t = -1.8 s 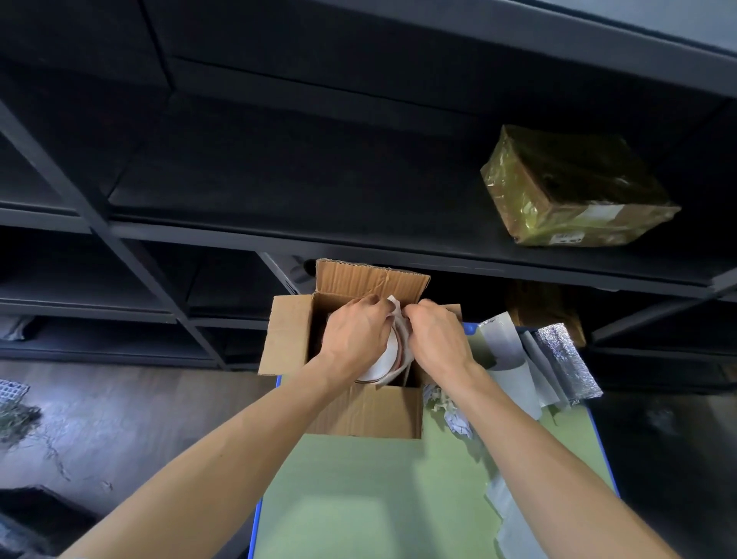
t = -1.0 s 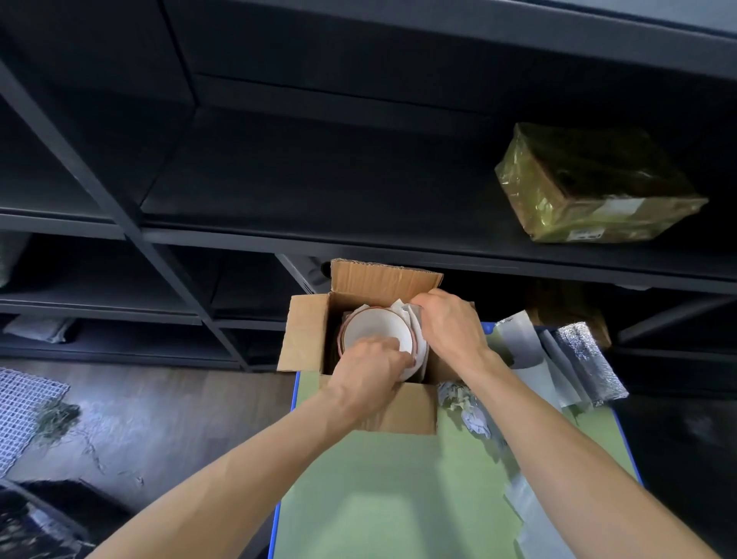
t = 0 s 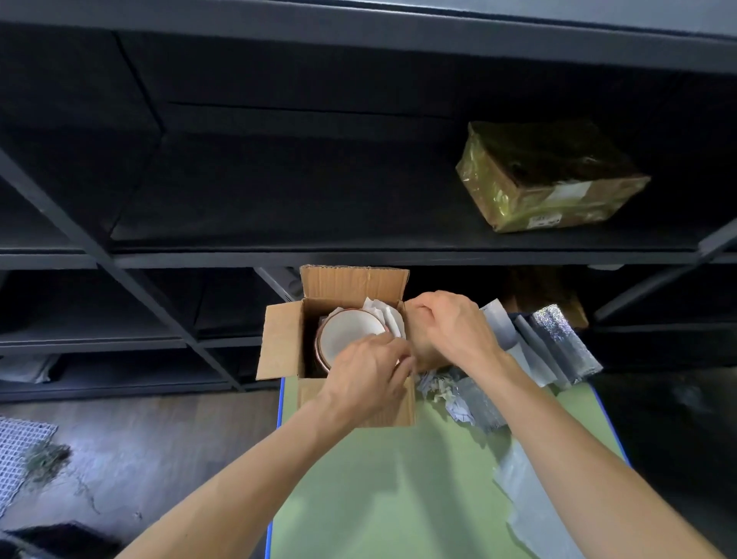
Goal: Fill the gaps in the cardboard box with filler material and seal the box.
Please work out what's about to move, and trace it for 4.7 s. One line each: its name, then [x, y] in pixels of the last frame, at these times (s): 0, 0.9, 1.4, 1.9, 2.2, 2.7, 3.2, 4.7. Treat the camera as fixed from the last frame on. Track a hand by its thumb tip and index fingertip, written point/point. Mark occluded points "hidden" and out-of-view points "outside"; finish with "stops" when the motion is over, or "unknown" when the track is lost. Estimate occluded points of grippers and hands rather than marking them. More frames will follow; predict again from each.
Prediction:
white bubble wrap sheet: [537, 503] [537, 503] [527, 492] [533, 501] [540, 477] [495, 399] [363, 331] [310, 331]
left hand: [410, 354]/[400, 361] [558, 466]/[555, 450] [543, 498]/[552, 446] [547, 460]/[546, 463] [544, 436]/[539, 440] [505, 394]/[507, 400] [335, 333]/[345, 340] [290, 301]/[297, 306]
right hand: [421, 306]/[413, 313] [600, 494]/[593, 467] [587, 525]/[602, 519] [598, 529]/[625, 500] [612, 485]/[626, 478] [569, 399]/[564, 379] [458, 337]/[448, 328] [337, 361]/[317, 326]

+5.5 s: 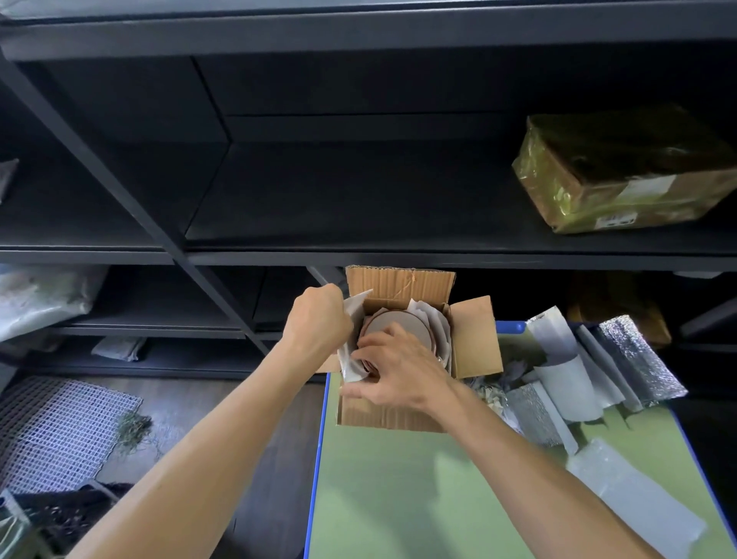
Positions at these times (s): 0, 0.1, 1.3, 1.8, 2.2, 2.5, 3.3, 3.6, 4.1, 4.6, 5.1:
white bubble wrap sheet: [637, 497] [637, 497] [637, 497] [637, 497] [637, 497] [637, 497] [637, 497] [637, 497] [633, 521] [638, 525] [666, 531]
left hand: [333, 312]/[337, 314] [331, 316]/[336, 316] [352, 312]/[351, 319] [360, 302]/[361, 305] [357, 301]/[358, 304] [349, 301]/[352, 302] [540, 450]/[537, 445] [586, 480]/[575, 465] [577, 507]/[577, 483] [574, 516]/[584, 480] [584, 504]/[586, 474]
right hand: [343, 383]/[357, 369] [342, 377]/[361, 367] [361, 356]/[360, 357] [360, 356]/[360, 353] [372, 357]/[368, 354] [377, 363]/[380, 363] [550, 461]/[535, 439] [620, 519]/[616, 490] [644, 557]/[703, 538] outside/[713, 543] outside

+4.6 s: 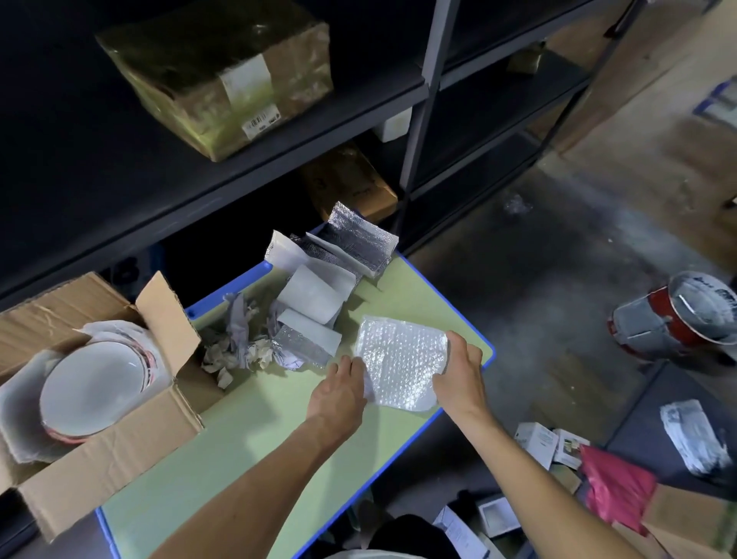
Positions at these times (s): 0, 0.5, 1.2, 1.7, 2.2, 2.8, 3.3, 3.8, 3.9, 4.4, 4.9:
white bubble wrap sheet: [22, 408] [22, 408] [22, 408] [22, 408] [22, 408] [10, 395] [8, 387] outside stops
white bubble wrap sheet: [401, 363] [409, 356] [289, 339] [42, 424] outside outside outside outside outside outside outside
left hand: [365, 391]/[361, 359] [363, 379]/[357, 354] [244, 353]/[228, 385] outside outside outside outside outside outside outside outside
right hand: [446, 378]/[445, 335] [458, 353]/[453, 352] [334, 316]/[338, 321] [135, 366]/[117, 370] [8, 468]/outside [45, 424]/[10, 427] [46, 424]/[6, 423] [45, 449]/[20, 441] [34, 456]/[20, 443] [6, 479]/[49, 445] [15, 459]/[47, 454]

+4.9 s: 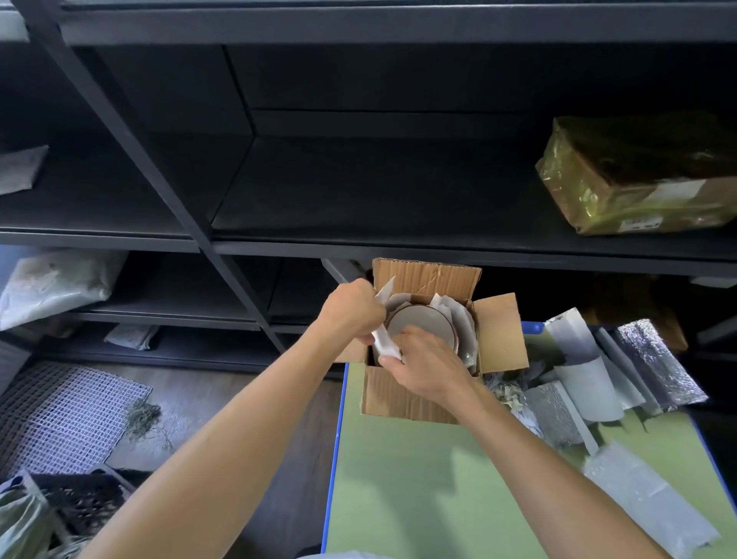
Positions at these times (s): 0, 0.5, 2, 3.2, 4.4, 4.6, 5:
white bubble wrap sheet: [381, 327] [382, 333] [379, 343] [377, 343] hidden hidden hidden
left hand: [367, 315]/[366, 319] [380, 292]/[371, 320] [372, 313]/[372, 316] [380, 303]/[383, 307] [429, 319]/[439, 307] [442, 309]/[460, 294] [434, 303]/[444, 306]
right hand: [383, 352]/[395, 362] [390, 349]/[399, 349] [404, 358]/[396, 353] [404, 354]/[403, 355] [482, 342]/[477, 332] [478, 333]/[475, 325] [472, 326]/[463, 319]

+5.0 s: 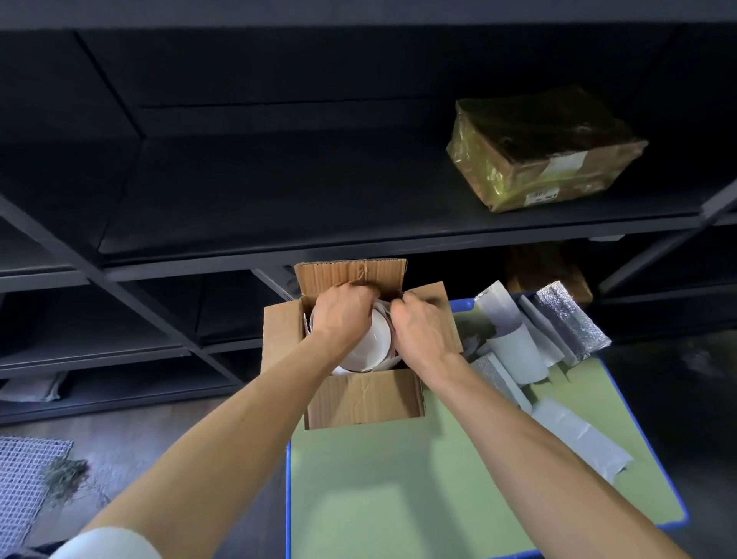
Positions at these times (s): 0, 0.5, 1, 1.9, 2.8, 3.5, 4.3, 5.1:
silver foil foam sheet: [500, 379] [500, 379] [500, 379] [505, 397] [507, 425] [488, 387] [405, 380] [355, 361]
left hand: [365, 300]/[376, 301] [418, 339]/[415, 347] [526, 421]/[520, 418] [494, 385]/[503, 360] [511, 395]/[517, 386] [489, 380]/[478, 367] [372, 370]/[387, 363] [342, 362]/[334, 351]
right hand: [404, 318]/[395, 312] [452, 343]/[455, 344] [574, 435]/[561, 419] [556, 402]/[554, 400] [554, 401]/[544, 394] [535, 380]/[515, 370] [421, 375]/[423, 359] [351, 358]/[362, 344]

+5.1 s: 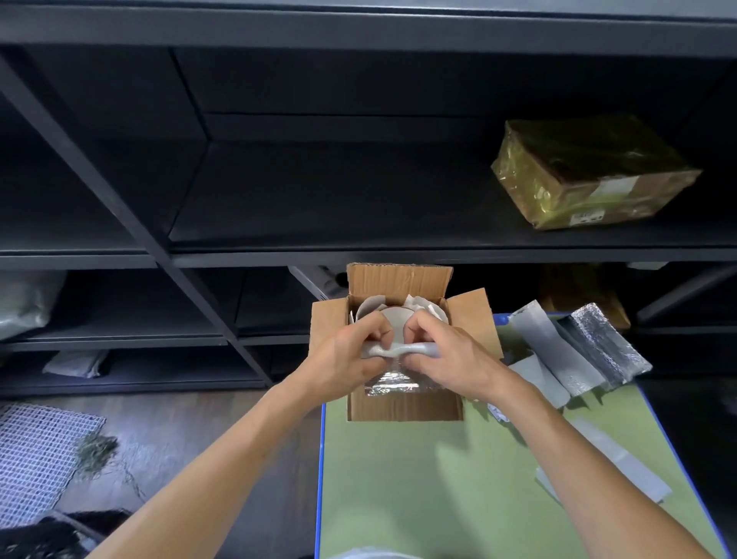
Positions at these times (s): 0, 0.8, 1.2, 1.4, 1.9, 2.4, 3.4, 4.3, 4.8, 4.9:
silver foil foam sheet: [400, 361] [385, 325] [398, 303] [405, 305] [390, 293] [367, 307] [355, 314] stops
left hand: [391, 358]/[386, 347] [378, 326]/[369, 318] [354, 316]/[355, 312] [373, 338]/[367, 322] [358, 338]/[370, 321] [350, 342]/[365, 324] [354, 342]/[366, 334] [370, 351]/[379, 346] [501, 383]/[503, 385] [514, 397]/[518, 396]
right hand: [401, 356]/[412, 343] [389, 333]/[387, 314] [405, 302]/[401, 293] [413, 304]/[411, 294] [405, 294]/[386, 284] [386, 300]/[364, 295] [366, 313]/[349, 304] [432, 334]/[405, 315] [544, 366]/[522, 360] [561, 371]/[536, 364]

